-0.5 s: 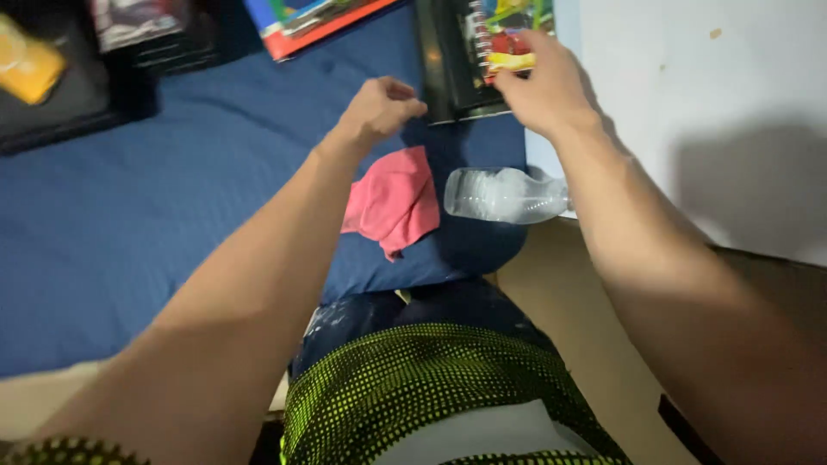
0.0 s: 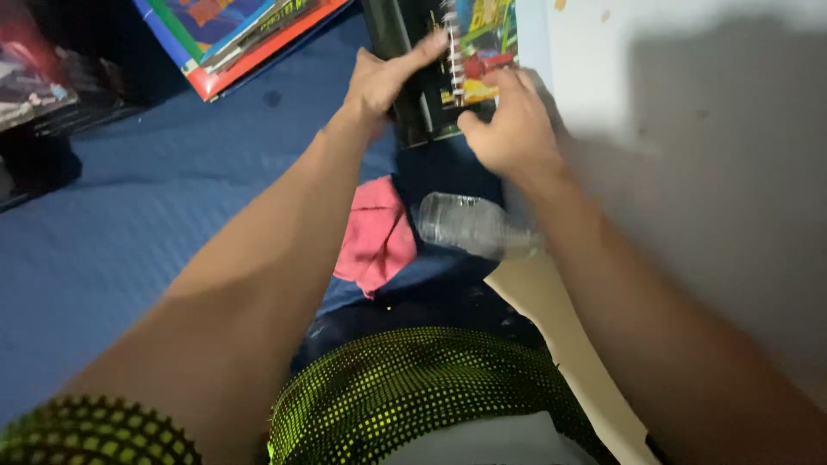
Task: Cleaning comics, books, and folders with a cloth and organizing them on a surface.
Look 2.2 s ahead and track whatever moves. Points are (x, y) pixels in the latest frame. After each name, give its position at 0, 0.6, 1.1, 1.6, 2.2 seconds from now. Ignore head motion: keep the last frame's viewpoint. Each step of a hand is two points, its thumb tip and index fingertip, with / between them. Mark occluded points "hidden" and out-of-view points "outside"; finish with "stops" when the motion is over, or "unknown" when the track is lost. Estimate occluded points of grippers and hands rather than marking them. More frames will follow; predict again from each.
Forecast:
colorful spiral notebook: (483, 41) (452, 48) (449, 68) (447, 67) (433, 65)
dark green and black folder: (437, 62) (433, 64) (404, 83) (408, 88) (403, 107)
left hand: (437, 46)/(408, 56) (435, 67)/(415, 63) (384, 79)/(407, 91) (401, 99)/(401, 98) (366, 101)/(390, 100)
right hand: (467, 116)/(486, 80) (484, 63)/(505, 53) (456, 95)/(503, 63) (465, 88)/(491, 79) (470, 80)/(477, 42)

